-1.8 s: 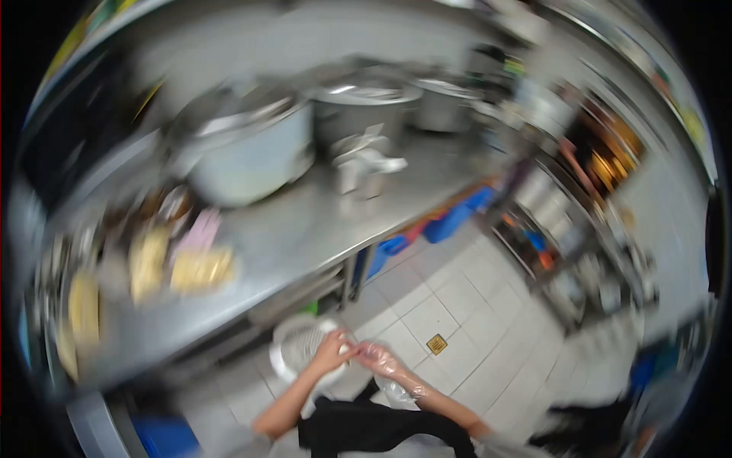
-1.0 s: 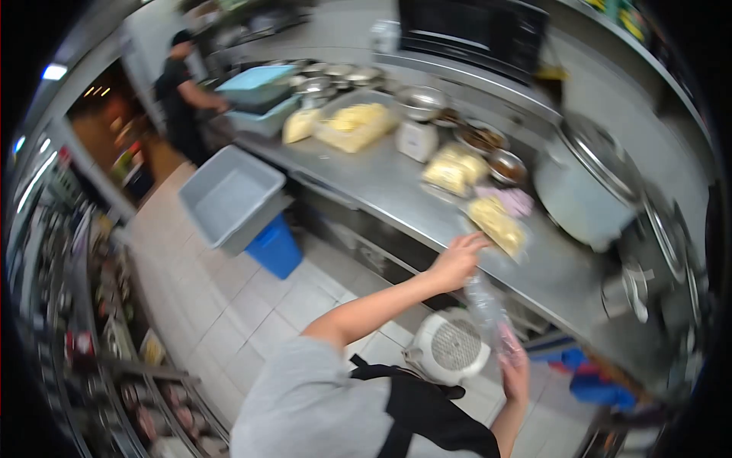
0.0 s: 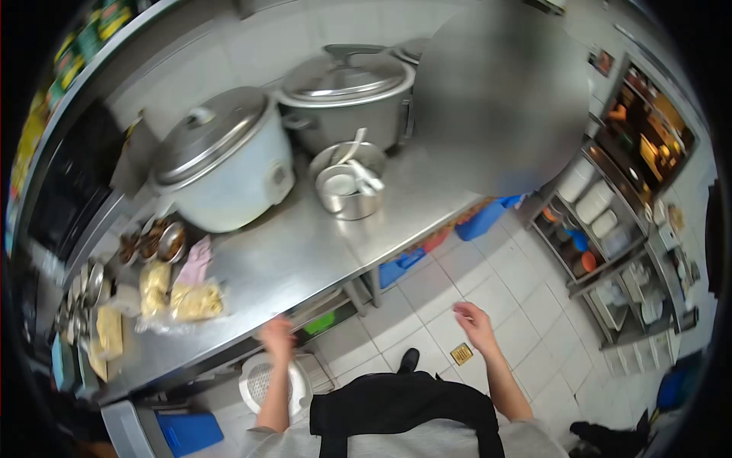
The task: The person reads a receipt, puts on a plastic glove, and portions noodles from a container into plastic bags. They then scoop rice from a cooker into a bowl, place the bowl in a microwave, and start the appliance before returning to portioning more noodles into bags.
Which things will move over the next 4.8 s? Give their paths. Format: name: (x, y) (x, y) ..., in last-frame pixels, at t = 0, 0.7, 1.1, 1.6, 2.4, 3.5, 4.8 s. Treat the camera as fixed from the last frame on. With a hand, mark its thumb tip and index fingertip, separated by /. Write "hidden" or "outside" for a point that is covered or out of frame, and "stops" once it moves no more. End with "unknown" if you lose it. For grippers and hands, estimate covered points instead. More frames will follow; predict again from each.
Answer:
white rice bowl: hidden hidden hidden hidden hidden (512, 214) (405, 182)
steel rice cooker lid with dark handle: (409, 49) (409, 49) (409, 49) (409, 49) (409, 49) (409, 49) (453, 47)
left hand: (275, 315)/(284, 323) (575, 251)/(577, 270) (588, 183)/(588, 185) (636, 202)/(638, 192) (635, 211)/(634, 197) (511, 216)/(494, 209) (387, 189)/(382, 174)
right hand: (454, 316)/(454, 304) (532, 342)/(534, 345) (520, 383)/(520, 389) (602, 295)/(602, 297) (596, 304)/(597, 305) (489, 140)/(480, 136) (441, 37)/(447, 35)

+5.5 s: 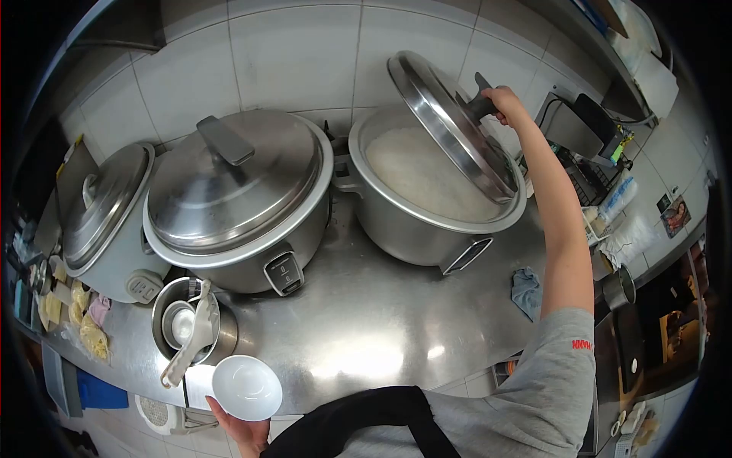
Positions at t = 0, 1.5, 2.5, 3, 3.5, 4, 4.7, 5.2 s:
white rice bowl: (247, 387) (140, 423) (133, 411) (102, 338) (113, 249) (132, 218) (171, 192) (153, 200)
steel rice cooker lid with dark handle: (234, 177) (157, 151) (108, 188) stops
steel rice cooker lid with dark handle: (452, 126) (405, 157) stops
white plastic rice paddle: (205, 295) (205, 295) (205, 295) (200, 321) (225, 176) (240, 205) (211, 117) (254, 177)
left hand: (203, 394)/(227, 369) (121, 432)/(124, 408) (116, 426)/(121, 402) (80, 360)/(92, 327) (81, 256)/(111, 233) (104, 216)/(131, 203) (132, 187)/(171, 177) (118, 193)/(152, 184)
right hand: (482, 91)/(488, 97) (149, 112)/(164, 89) (117, 264)/(120, 255) (215, 311)/(210, 308) (242, 158)/(227, 152) (242, 199)/(231, 193) (228, 109)/(223, 107) (267, 169)/(262, 163)

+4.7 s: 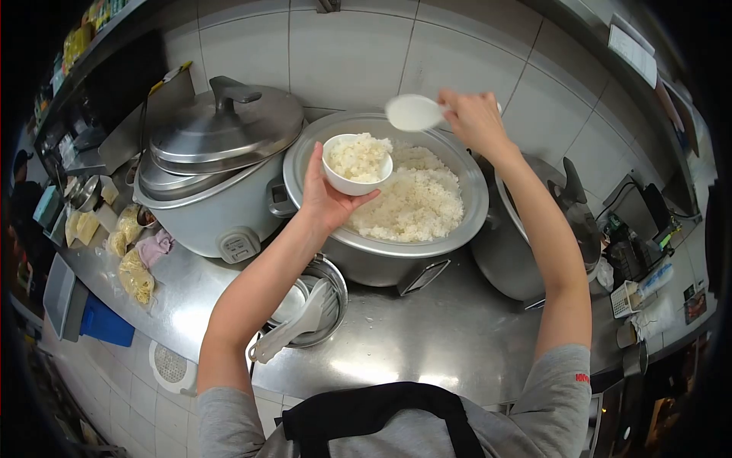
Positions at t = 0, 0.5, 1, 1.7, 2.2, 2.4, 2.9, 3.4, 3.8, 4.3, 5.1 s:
white rice bowl: (357, 165) (331, 163) (341, 165) (358, 147) (356, 156) (355, 152) (359, 155) (321, 166) (327, 161) (366, 160) (352, 153)
white plastic rice paddle: (419, 112) (417, 180) (421, 190) (405, 113) (373, 149) (384, 116) (373, 145) (428, 202) (419, 215) (403, 122) (372, 138)
left hand: (314, 139)/(352, 149) (290, 138)/(326, 145) (309, 134)/(335, 148) (318, 125)/(351, 133) (320, 126)/(351, 134) (319, 126)/(350, 133) (322, 126)/(356, 136) (280, 140)/(317, 145) (288, 132)/(324, 141) (328, 129)/(359, 141) (323, 124)/(352, 132)
right hand: (448, 117)/(440, 111) (438, 179)/(432, 171) (442, 184)/(438, 182) (440, 148)/(433, 132) (420, 163)/(408, 141) (431, 157)/(415, 130) (426, 170)/(412, 149) (455, 198)/(445, 190) (439, 209)/(428, 207) (437, 134)/(426, 118) (415, 179)/(400, 148)

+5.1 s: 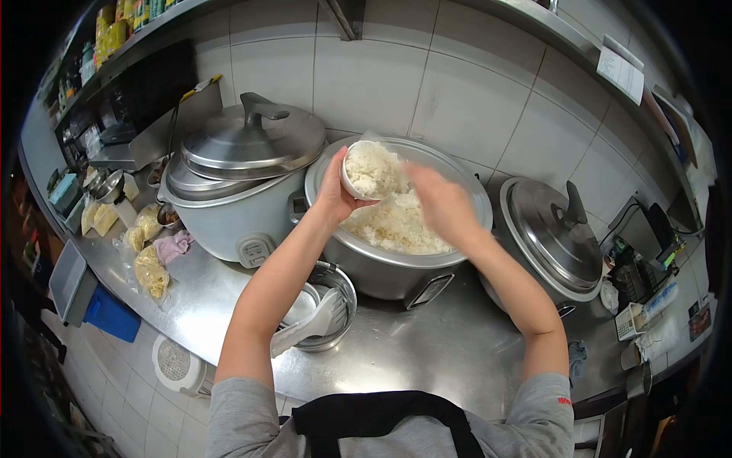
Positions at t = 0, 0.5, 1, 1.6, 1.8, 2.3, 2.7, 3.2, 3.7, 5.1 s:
white rice bowl: (368, 172) (360, 168) (359, 167) (375, 170) (372, 180) (362, 198) (325, 203) (202, 298) (137, 338) (102, 284)
white plastic rice paddle: (387, 158) (388, 155) (421, 162) (397, 166) (401, 154) (371, 186) (352, 193) (207, 275) (145, 325) (306, 314)
left hand: (345, 144)/(369, 153) (332, 142)/(360, 146) (331, 146)/(351, 144) (347, 149)/(371, 148) (350, 151)/(371, 157) (331, 165)/(358, 173) (293, 198)/(306, 178) (161, 301)/(189, 273) (111, 340)/(131, 320) (87, 280)/(104, 272)
right hand: (423, 196)/(410, 168) (422, 179)/(416, 154) (429, 193)/(430, 172) (411, 205)/(413, 175) (423, 192)/(414, 165) (422, 216)/(398, 191) (377, 241)/(376, 210) (243, 327)/(211, 291) (160, 362)/(143, 338) (282, 96)/(291, 79)

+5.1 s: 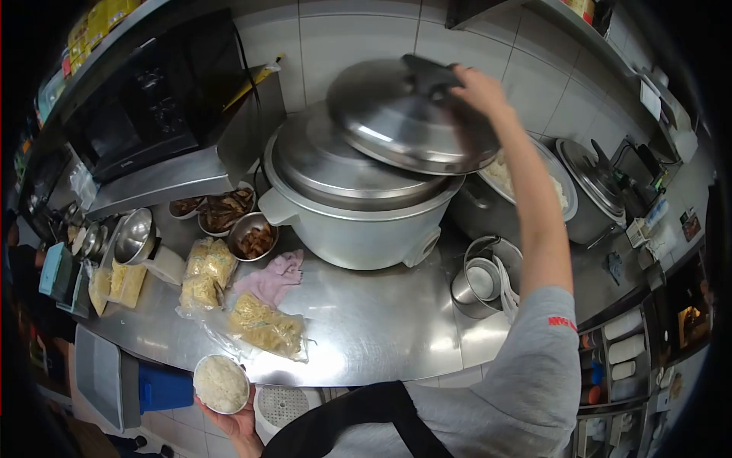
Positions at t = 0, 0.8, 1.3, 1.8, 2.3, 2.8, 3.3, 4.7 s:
white rice bowl: (221, 384) (188, 360) (132, 358) (121, 363) (108, 183) (138, 111) (137, 112) hidden
steel rice cooker lid with dark handle: (412, 117) (520, 164) stops
black microwave door: (120, 114) (120, 114) (120, 114) (105, 145) (55, 189) (50, 196) (57, 183) (108, 143)
left hand: (194, 393)/(210, 365) (159, 369)/(177, 340) (108, 369)/(123, 340) (99, 362)/(115, 342) (84, 190)/(102, 166) (118, 110)/(131, 103) (125, 106)/(128, 111) (138, 411)/(137, 402)
right hand: (454, 86)/(459, 70) (535, 138)/(546, 119) (148, 196)/(163, 154) (94, 198)/(104, 149) (51, 265)/(36, 251) (54, 248)/(47, 241) (61, 244)/(53, 228) (154, 114)/(171, 122)

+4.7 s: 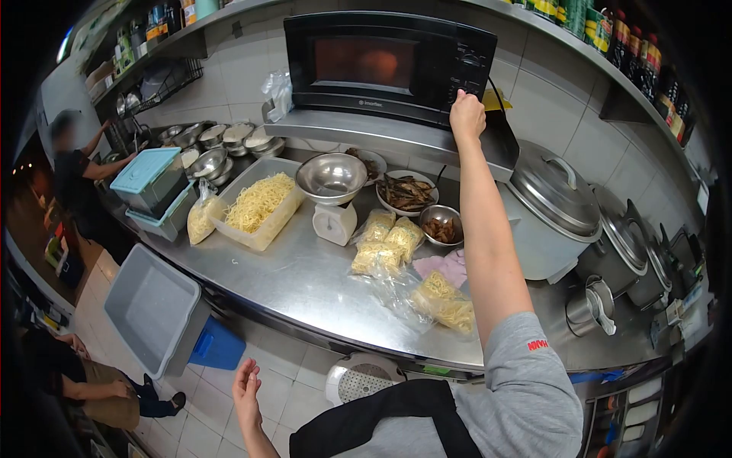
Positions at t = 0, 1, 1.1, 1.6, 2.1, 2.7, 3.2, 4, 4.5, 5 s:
clear plastic glove: (398, 295) (398, 295) (398, 295) (398, 295) (390, 297) (372, 355) (388, 413) (351, 361) (410, 418) (426, 411)
left hand: (253, 370)/(249, 357) (355, 374)/(388, 366) (376, 386)/(404, 373) (399, 410)/(408, 402) (312, 386)/(315, 373) (355, 382)/(361, 368) (329, 438)/(336, 439) (285, 399)/(293, 399) (241, 317)/(246, 300) (424, 272)/(434, 261)
right hand: (460, 86)/(461, 101) (343, 427)/(331, 405) (372, 412)/(369, 387) (461, 383)/(457, 387) (395, 311)/(401, 313) (348, 398)/(368, 373) (414, 417)/(425, 384) (393, 341)/(400, 317) (431, 385)/(422, 383) (450, 386)/(458, 381)

